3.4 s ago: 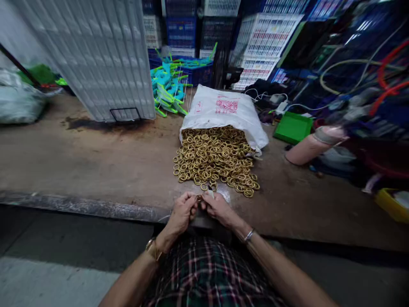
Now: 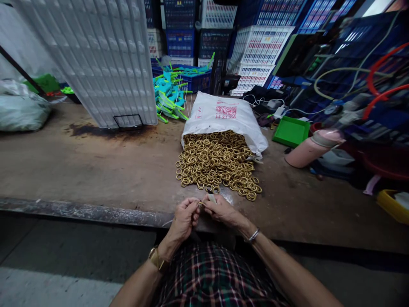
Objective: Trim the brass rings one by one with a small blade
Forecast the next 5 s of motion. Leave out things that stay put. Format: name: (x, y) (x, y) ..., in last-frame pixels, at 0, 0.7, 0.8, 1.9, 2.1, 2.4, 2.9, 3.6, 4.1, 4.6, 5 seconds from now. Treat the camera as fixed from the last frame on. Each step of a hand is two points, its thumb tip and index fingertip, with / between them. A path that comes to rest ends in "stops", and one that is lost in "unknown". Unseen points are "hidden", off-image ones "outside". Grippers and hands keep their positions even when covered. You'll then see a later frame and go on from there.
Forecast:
small white-handled blade: (212, 197) (208, 196) (208, 196) (209, 195) (211, 190) (211, 187) (214, 189) (211, 195) (208, 196) (202, 205) (209, 198)
brass ring: hidden hidden hidden hidden hidden hidden (209, 192) (202, 202) (200, 203) (197, 204) (207, 210)
handful of brass rings: (192, 218) hidden hidden hidden (190, 221) (189, 219) (192, 215) (192, 207) (192, 210) (193, 213) (194, 215)
left hand: (199, 201)/(199, 203) (200, 201)/(198, 208) (199, 202)/(198, 208) (197, 207)/(195, 213) (195, 204)/(195, 212) (195, 207)/(193, 210) (197, 203)/(193, 208) (203, 203)/(204, 206) (201, 203)/(199, 210) (199, 203)/(197, 208) (206, 209)/(203, 217)
right hand: (202, 201)/(206, 208) (200, 197)/(203, 206) (201, 196)/(204, 205) (211, 198)/(207, 195) (211, 191)/(212, 186) (211, 189)/(212, 185) (213, 190)/(212, 189) (202, 196)/(203, 201) (200, 197)/(202, 205) (207, 210)/(201, 209) (212, 203)/(208, 202)

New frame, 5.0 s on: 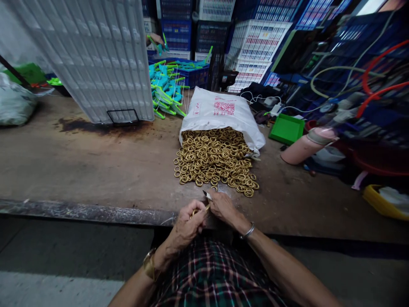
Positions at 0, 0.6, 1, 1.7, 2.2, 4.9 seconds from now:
small white-handled blade: (208, 195) (216, 189) (211, 196) (207, 198) (203, 203) hidden
brass ring: (214, 188) (207, 196) (202, 200) (198, 201) (198, 202) hidden
left hand: (206, 208)/(203, 215) (198, 203)/(196, 204) (194, 200)/(191, 204) (201, 202)/(200, 208) (200, 200)/(198, 208) (226, 219)/(227, 208)
right hand: (211, 201)/(206, 200) (213, 191)/(216, 189) (205, 195)/(206, 197) (199, 196)/(203, 203) (208, 208)/(201, 206) unknown

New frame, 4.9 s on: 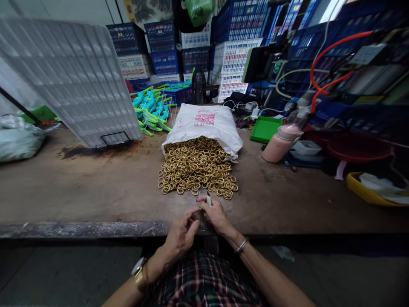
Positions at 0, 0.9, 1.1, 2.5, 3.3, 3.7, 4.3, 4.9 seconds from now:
small white-handled blade: hidden (207, 203) (208, 203) (196, 196) (203, 198) (200, 200) (199, 200) (194, 210)
brass ring: hidden hidden hidden hidden (193, 202) (190, 206) (191, 208) (187, 208)
left hand: (197, 221)/(201, 211) (197, 210)/(196, 216) (195, 209)/(194, 215) (183, 207)/(185, 214) (187, 204)/(188, 200) (188, 205)/(189, 210) (189, 207)/(191, 213) (188, 207)/(188, 215)

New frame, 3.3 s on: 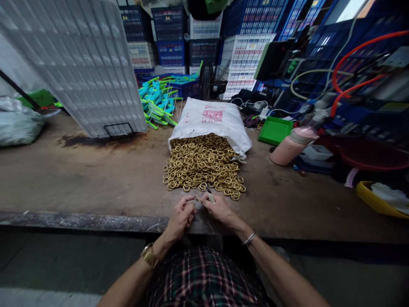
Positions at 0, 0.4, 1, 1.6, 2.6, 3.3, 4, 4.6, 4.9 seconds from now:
small white-handled blade: (211, 197) (208, 199) (206, 199) (200, 209) (206, 184) (205, 199) (203, 200) (198, 209) (197, 208)
brass ring: (200, 200) (197, 205) (198, 207) (195, 207) (185, 224) hidden hidden hidden hidden
left hand: (195, 202)/(194, 198) (196, 204)/(196, 209) (197, 206)/(198, 212) (196, 206)/(195, 214) (190, 206)/(192, 209) (192, 201)/(193, 207) (195, 204)/(195, 212) (192, 202)/(192, 208) (192, 203)/(192, 211)
right hand: (202, 200)/(204, 204) (199, 201)/(202, 206) (198, 201)/(200, 207) (203, 215)/(198, 217) (206, 185)/(205, 186) (195, 199)/(196, 203) (197, 200)/(198, 206) (202, 214)/(196, 213) (202, 212)/(196, 211)

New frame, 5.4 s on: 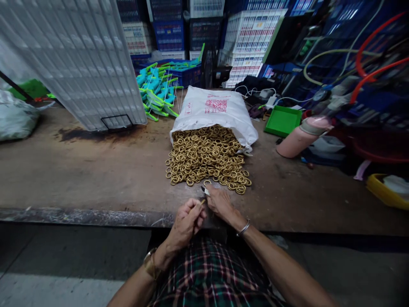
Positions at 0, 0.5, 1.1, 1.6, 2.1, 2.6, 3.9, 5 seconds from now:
small white-handled blade: (206, 191) (208, 182) (209, 193) (203, 197) (202, 194) (199, 204) (196, 181) (205, 189)
brass ring: (207, 182) (204, 188) (199, 196) (193, 201) (193, 203) (192, 203) hidden hidden
handful of brass rings: hidden (187, 216) hidden hidden hidden hidden (179, 218) hidden
left hand: (201, 204)/(202, 212) (192, 203)/(193, 202) (193, 197)/(192, 199) (193, 200)/(194, 210) (192, 202)/(195, 208) (190, 203)/(192, 209) (182, 202)/(185, 204) (196, 204)/(199, 202)
right hand: (209, 194)/(206, 192) (208, 184)/(210, 178) (203, 194)/(202, 195) (195, 198)/(198, 202) (196, 198)/(196, 201) (201, 209)/(196, 210) (198, 183)/(196, 182) (196, 195)/(197, 196)

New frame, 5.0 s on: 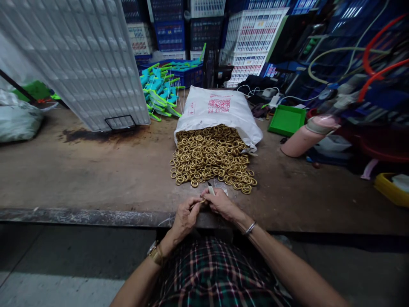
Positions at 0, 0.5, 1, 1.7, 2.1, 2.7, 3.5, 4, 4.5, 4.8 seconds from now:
small white-handled blade: (211, 189) (209, 191) (201, 202) (201, 203) (203, 189) (198, 180) (213, 187) (212, 190) stops
brass ring: (203, 201) (200, 202) (197, 201) (196, 202) (199, 211) hidden hidden hidden hidden hidden
handful of brass rings: hidden hidden hidden hidden hidden (182, 220) (189, 207) hidden hidden hidden
left hand: (203, 204)/(205, 203) (200, 201)/(200, 206) (198, 200)/(196, 204) (198, 200)/(196, 205) (196, 208)/(196, 216) (187, 203)/(187, 208) (200, 203)/(201, 200) (203, 200)/(205, 203) (201, 198)/(200, 203) (198, 197)/(197, 202)
right hand: (203, 195)/(203, 196) (201, 194)/(203, 201) (207, 208)/(201, 206) (206, 207)/(201, 206) (207, 194)/(204, 193) (200, 183)/(200, 183) (205, 196)/(206, 192) (204, 200)/(204, 198) (202, 193)/(204, 200) (203, 193)/(205, 202)

